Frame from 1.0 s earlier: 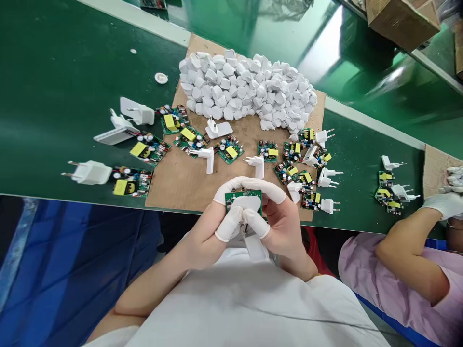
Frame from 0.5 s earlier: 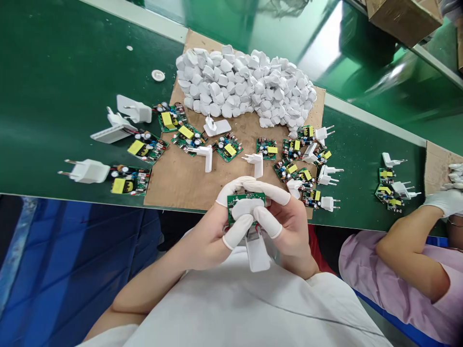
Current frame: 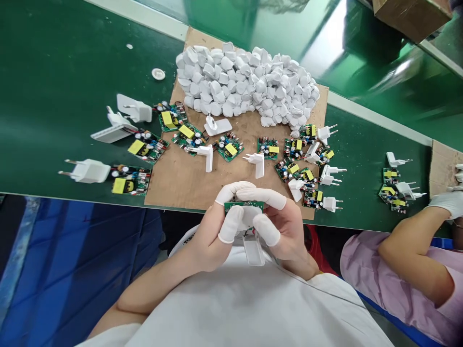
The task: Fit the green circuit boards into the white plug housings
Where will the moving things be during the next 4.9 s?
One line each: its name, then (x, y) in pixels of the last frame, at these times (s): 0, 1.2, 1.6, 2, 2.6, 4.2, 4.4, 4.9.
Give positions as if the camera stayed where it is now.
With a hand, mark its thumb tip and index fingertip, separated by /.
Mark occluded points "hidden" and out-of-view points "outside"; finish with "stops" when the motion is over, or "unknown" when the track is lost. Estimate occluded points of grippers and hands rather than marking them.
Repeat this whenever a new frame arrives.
left hand: (240, 205)/(254, 188) (243, 213)/(248, 174) (241, 213)/(249, 178) (243, 216)/(254, 177) (238, 200)/(251, 179) (247, 217)/(251, 171) (243, 212)/(250, 173) (238, 208)/(251, 174)
right hand: (243, 216)/(235, 200) (246, 208)/(237, 185) (246, 208)/(239, 192) (245, 207)/(244, 196) (248, 202)/(236, 193) (243, 223)/(233, 186) (246, 221)/(235, 183) (240, 229)/(235, 187)

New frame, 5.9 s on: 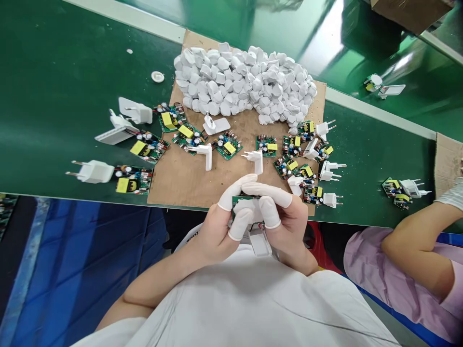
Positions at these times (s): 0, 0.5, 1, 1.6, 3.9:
green circuit board with white plug: (250, 207) (253, 211) (269, 194) (241, 217) (242, 190)
left hand: (247, 214)/(253, 174) (248, 224)/(250, 169) (218, 214)/(231, 170) (205, 200)/(221, 193) (234, 195)/(227, 173)
right hand: (261, 198)/(238, 189) (248, 211)/(236, 192) (264, 205)/(260, 186) (257, 221)/(243, 221) (246, 200)/(256, 197)

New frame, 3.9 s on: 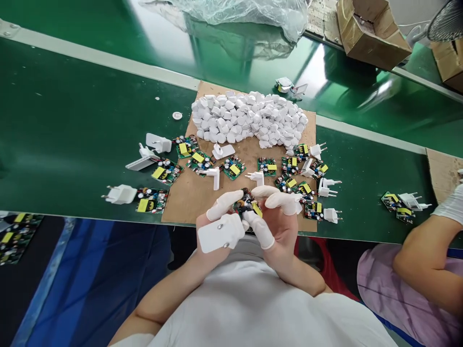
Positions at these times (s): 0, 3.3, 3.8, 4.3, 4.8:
green circuit board with white plug: (246, 207) (226, 138) (300, 85) (288, 71) (288, 71)
green circuit board with white plug: (233, 168) (233, 168) (233, 168) (241, 175) (222, 203)
left hand: (239, 212)/(232, 192) (227, 215)/(239, 177) (232, 201)/(240, 182) (241, 184)/(246, 168) (210, 188)/(221, 183)
right hand: (250, 216)/(258, 213) (249, 185)/(235, 155) (296, 93)/(289, 93) (287, 119)/(274, 104) (274, 114)/(264, 110)

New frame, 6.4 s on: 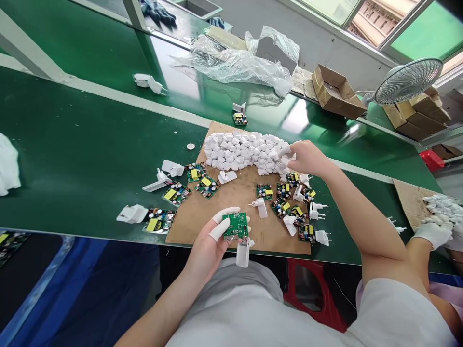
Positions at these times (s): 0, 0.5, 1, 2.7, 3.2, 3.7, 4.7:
green circuit board with white plug: (235, 226) (242, 224) (256, 226) (254, 230) (251, 229) (256, 231) (249, 233)
white putty pad: (284, 157) (252, 223) (254, 232) (251, 236) stops
left hand: (231, 216)/(237, 211) (236, 215)/(241, 208) (256, 226)/(255, 218) (256, 239)/(251, 210) (251, 227)/(255, 218) (252, 236)/(258, 214) (242, 226)/(249, 212)
right hand: (289, 161)/(279, 160) (252, 235)/(247, 231) (251, 232)/(250, 217) (254, 232)/(246, 222) (246, 240)/(241, 221) (255, 230)/(245, 220) (241, 237)/(237, 220)

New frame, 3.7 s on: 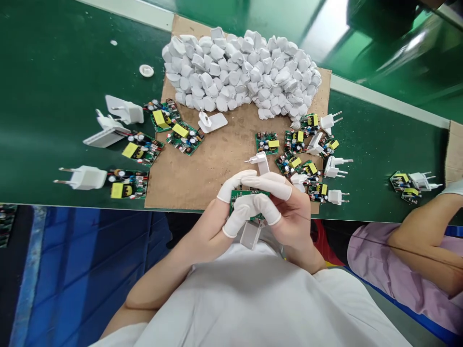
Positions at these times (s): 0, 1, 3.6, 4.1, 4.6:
left hand: (248, 206)/(258, 174) (235, 192)/(247, 171) (238, 199)/(252, 178) (250, 208)/(253, 168) (239, 198)/(252, 173)
right hand: (251, 199)/(236, 185) (233, 206)/(229, 183) (256, 200)/(235, 198) (249, 197)/(240, 185) (253, 221)/(235, 188)

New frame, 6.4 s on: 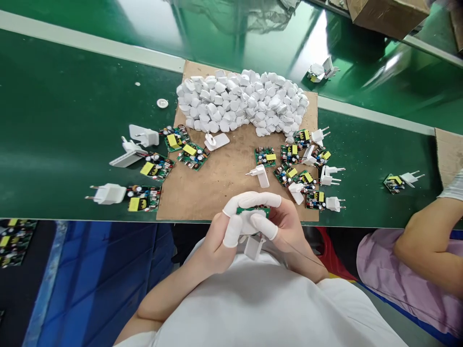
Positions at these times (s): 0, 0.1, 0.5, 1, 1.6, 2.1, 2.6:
green circuit board with white plug: (252, 217) (256, 214) (241, 216) (244, 209) (244, 211) (232, 204) (229, 199)
small white putty piece: hidden hidden hidden hidden (288, 92) (277, 121) (231, 208)
left hand: (242, 214)/(260, 196) (240, 216)/(253, 185) (223, 201)/(253, 219) (223, 216)/(234, 176) (230, 211)/(238, 185) (219, 204)/(222, 192) (233, 208)/(223, 189)
right hand: (247, 219)/(236, 208) (250, 211)/(242, 204) (250, 232)/(231, 209) (292, 151)/(276, 124) (296, 109)/(282, 106) (279, 125)/(267, 117) (234, 218)/(226, 198)

